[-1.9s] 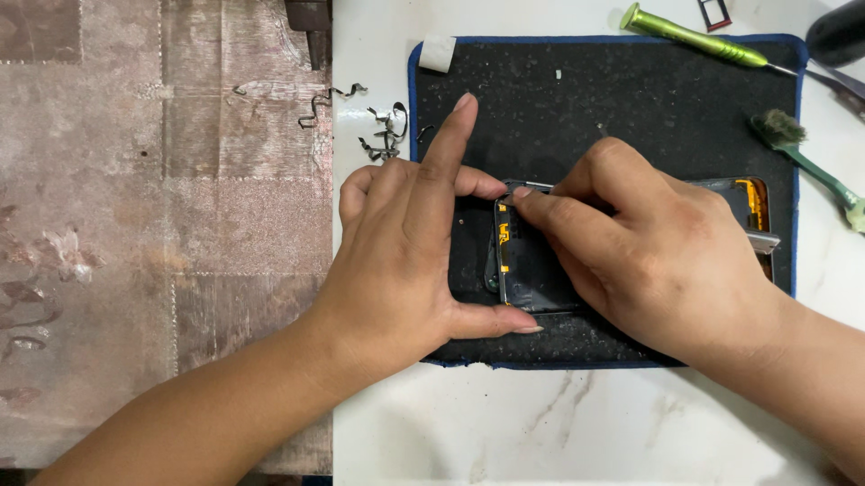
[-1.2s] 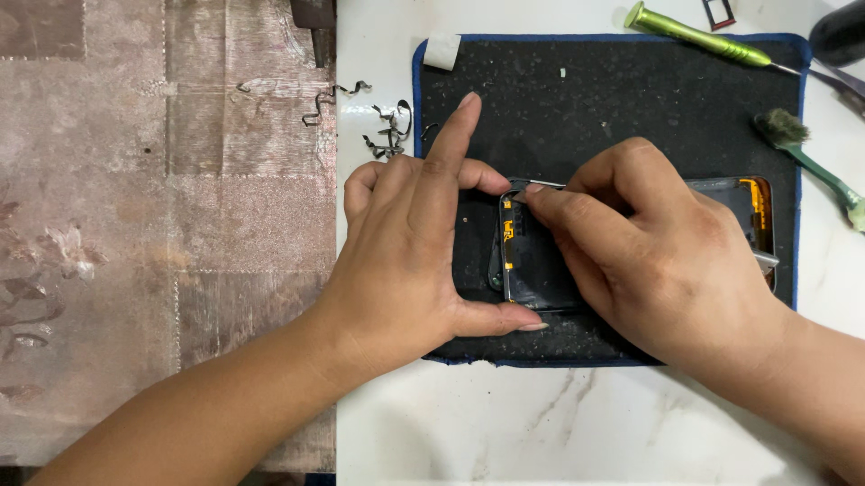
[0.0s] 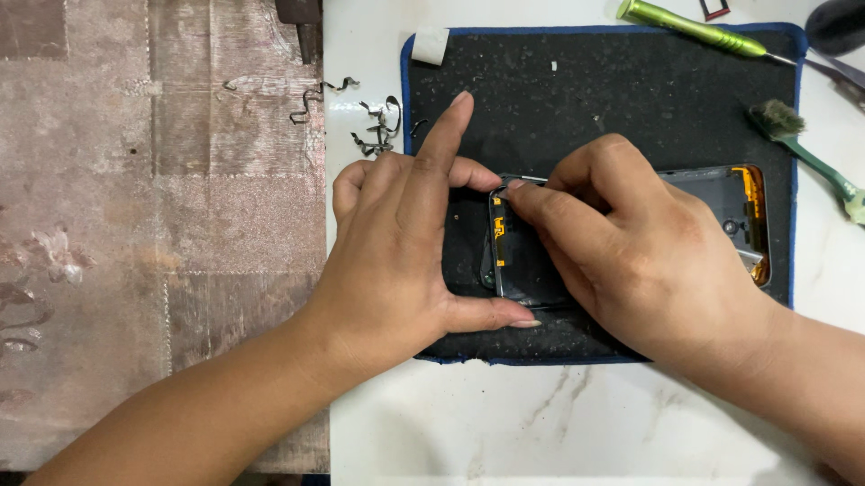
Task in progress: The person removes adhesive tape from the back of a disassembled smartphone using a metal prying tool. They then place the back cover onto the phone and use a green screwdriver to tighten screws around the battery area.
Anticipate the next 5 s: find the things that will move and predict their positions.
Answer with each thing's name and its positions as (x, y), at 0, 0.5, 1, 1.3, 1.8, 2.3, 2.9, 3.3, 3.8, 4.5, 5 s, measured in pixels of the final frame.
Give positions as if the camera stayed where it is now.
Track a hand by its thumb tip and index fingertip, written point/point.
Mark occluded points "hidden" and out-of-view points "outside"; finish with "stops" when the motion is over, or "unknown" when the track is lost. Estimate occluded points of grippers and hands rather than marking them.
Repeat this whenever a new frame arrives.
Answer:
silver metal prying tool: (750, 257) (750, 256) (757, 207) (754, 203) (771, 196) (768, 193) (764, 186) (761, 165) (757, 146) (797, 152) (764, 193)
left hand: (529, 342)/(457, 101) (528, 340)/(457, 104) (527, 334)/(461, 103) (526, 333)/(465, 105) (525, 332)/(467, 102) (528, 330)/(471, 104) (527, 329)/(476, 110) (526, 327)/(475, 112) (523, 329)/(475, 117) (519, 330)/(479, 124) (524, 329)/(482, 121)
right hand: (544, 235)/(520, 191) (545, 240)/(520, 191) (539, 221)/(517, 197) (534, 227)/(516, 199) (541, 209)/(525, 185) (529, 211)/(524, 193) (514, 205)/(518, 185) (520, 210)/(524, 190) (528, 214)/(532, 191) (556, 198)/(553, 178) (518, 223)/(526, 197)

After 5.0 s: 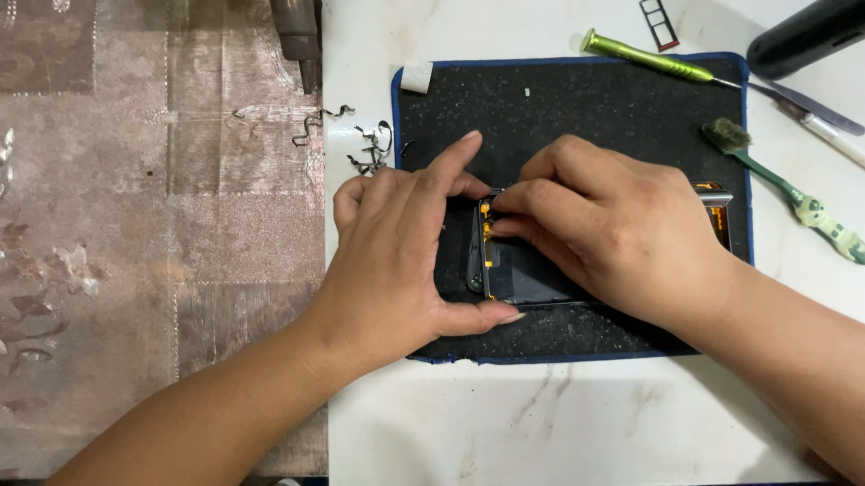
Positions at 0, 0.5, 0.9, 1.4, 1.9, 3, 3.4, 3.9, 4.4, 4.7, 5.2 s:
silver metal prying tool: (714, 198) (706, 190) (702, 180) (701, 178) (696, 177) (733, 172) (751, 167) (781, 172) (822, 178) (860, 189) (834, 173)
thin black adhesive strip: hidden hidden hidden (488, 246) (490, 261) (516, 294) (556, 314) (712, 263) (533, 262) (522, 205) (410, 147)
left hand: (513, 331)/(471, 140) (511, 336)/(472, 137) (510, 337)/(474, 140) (510, 335)/(474, 142) (509, 338)/(472, 142) (507, 333)/(476, 147) (508, 330)/(478, 148) (500, 316)/(487, 157) (535, 316)/(532, 234) (466, 215)/(476, 210) (364, 148)/(356, 144)
right hand: (505, 231)/(511, 207) (503, 234)/(518, 218) (503, 241)/(526, 225) (515, 256)/(545, 240) (524, 281)/(564, 261) (568, 318)/(593, 293) (611, 337)/(621, 323) (692, 263)/(694, 240) (560, 266)/(586, 244) (577, 215)/(596, 200) (608, 155)/(627, 137)

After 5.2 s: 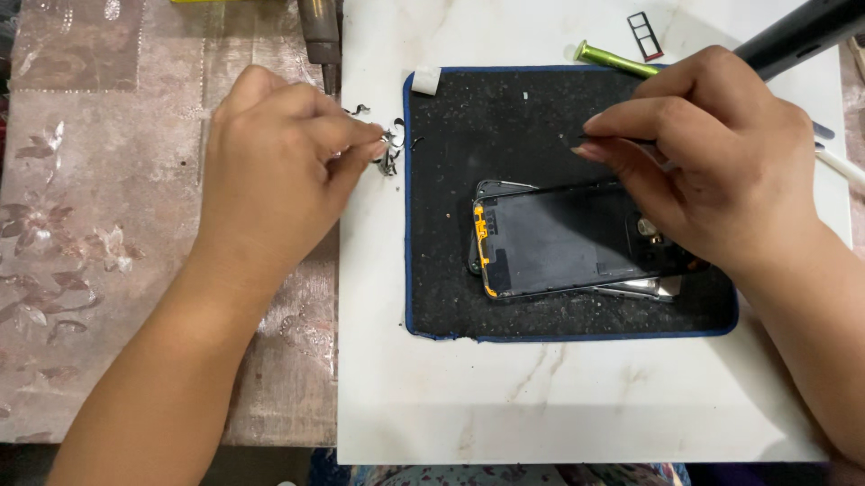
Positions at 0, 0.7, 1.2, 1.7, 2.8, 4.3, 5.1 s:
black phone back cover with orange trim: (591, 239) (591, 234) (554, 245) (555, 247) (556, 253) stops
silver metal prying tool: (794, 159) (777, 152) (614, 203) (641, 104) (735, 185) (726, 174) (725, 177)
thin black adhesive strip: (416, 140) (461, 129) stops
left hand: (374, 139)/(367, 135) (387, 133)/(371, 127) (494, 268)/(462, 220) (520, 389)/(506, 196) (513, 398)/(511, 212) stops
right hand: (596, 150)/(613, 132) (567, 193)/(578, 174) (600, 217)/(629, 207) (642, 124)/(631, 87) (543, 158)/(541, 136) (540, 163)/(531, 142) (544, 163)/(532, 143)

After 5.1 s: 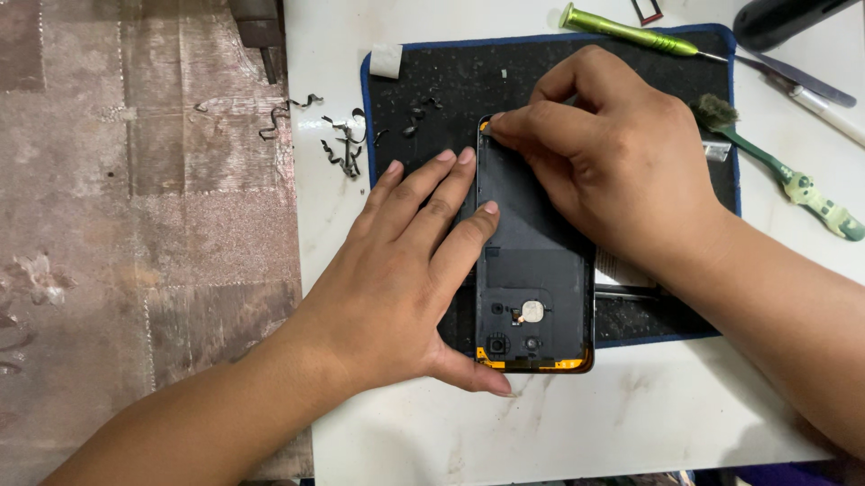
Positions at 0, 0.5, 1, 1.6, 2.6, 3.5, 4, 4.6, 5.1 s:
right hand: (516, 145)/(501, 124) (522, 152)/(507, 134) (523, 153)/(509, 137) (514, 143)/(506, 128) (522, 151)/(515, 137) (521, 156)/(513, 139) (519, 153)/(511, 137) (522, 162)/(510, 144) (522, 157)/(520, 144)

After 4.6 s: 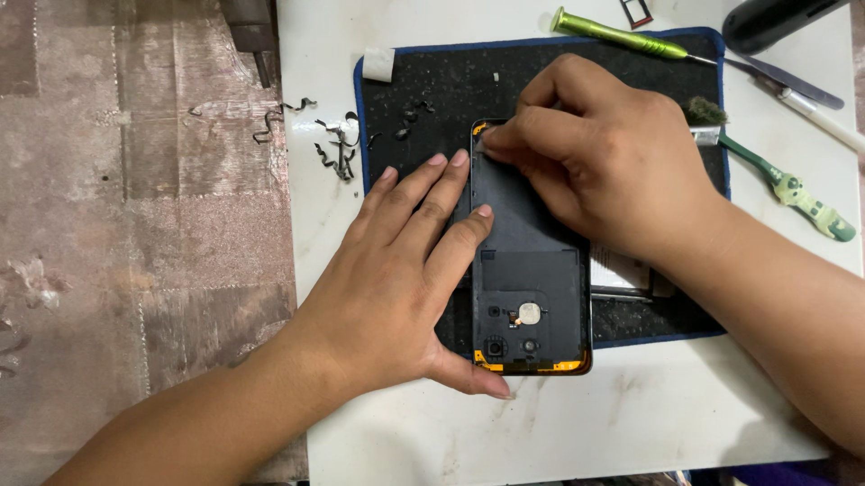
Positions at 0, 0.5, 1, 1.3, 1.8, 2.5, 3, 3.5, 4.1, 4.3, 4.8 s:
silver metal prying tool: (705, 135) (710, 139) (708, 135) (703, 127) (708, 147) (705, 153) (703, 153) (709, 139) (711, 144) (713, 132) (725, 141)
right hand: (516, 163)/(504, 144) (515, 158)/(513, 144) (509, 156)/(503, 140) (513, 165)/(500, 149) (512, 151)/(509, 134) (511, 148)/(494, 126) (507, 148)/(494, 122) (509, 151)/(496, 130) (508, 157)/(501, 133) (513, 162)/(506, 143) (527, 164)/(506, 142)

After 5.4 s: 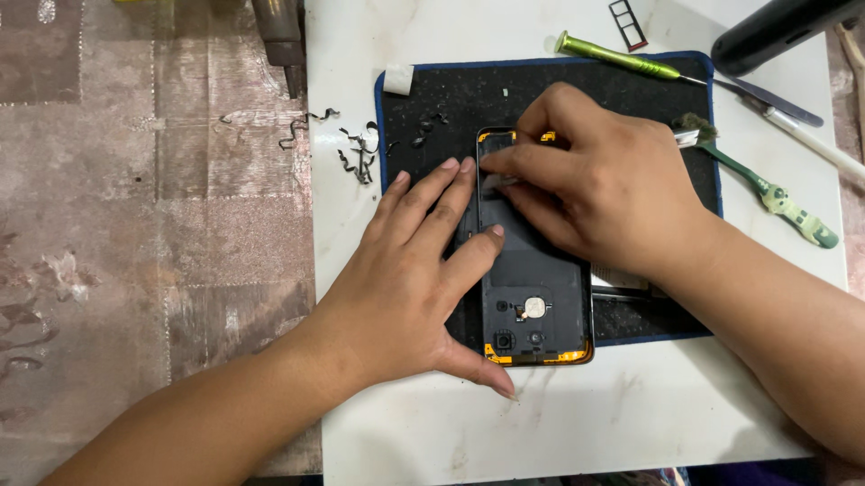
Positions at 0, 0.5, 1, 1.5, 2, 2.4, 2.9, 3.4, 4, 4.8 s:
silver metal prying tool: (687, 138) (697, 120) (571, 168) (566, 295) (703, 188) (703, 188) (701, 176) stops
left hand: (510, 399)/(495, 234) (502, 406)/(492, 235) (502, 409)/(495, 233) (464, 262)/(454, 176) (491, 370)/(473, 144) (497, 362)/(476, 147) (496, 361)/(475, 149) (497, 362)/(482, 164) (493, 366)/(475, 156) (495, 367)/(474, 159)
right hand: (510, 193)/(494, 164) (536, 205)/(506, 173) (546, 183)/(578, 152) (559, 269)/(494, 254) (515, 201)/(504, 179) (519, 189)/(510, 169) (526, 204)/(509, 184) (526, 203)/(508, 183) (529, 208)/(510, 191) (523, 214)/(505, 198)

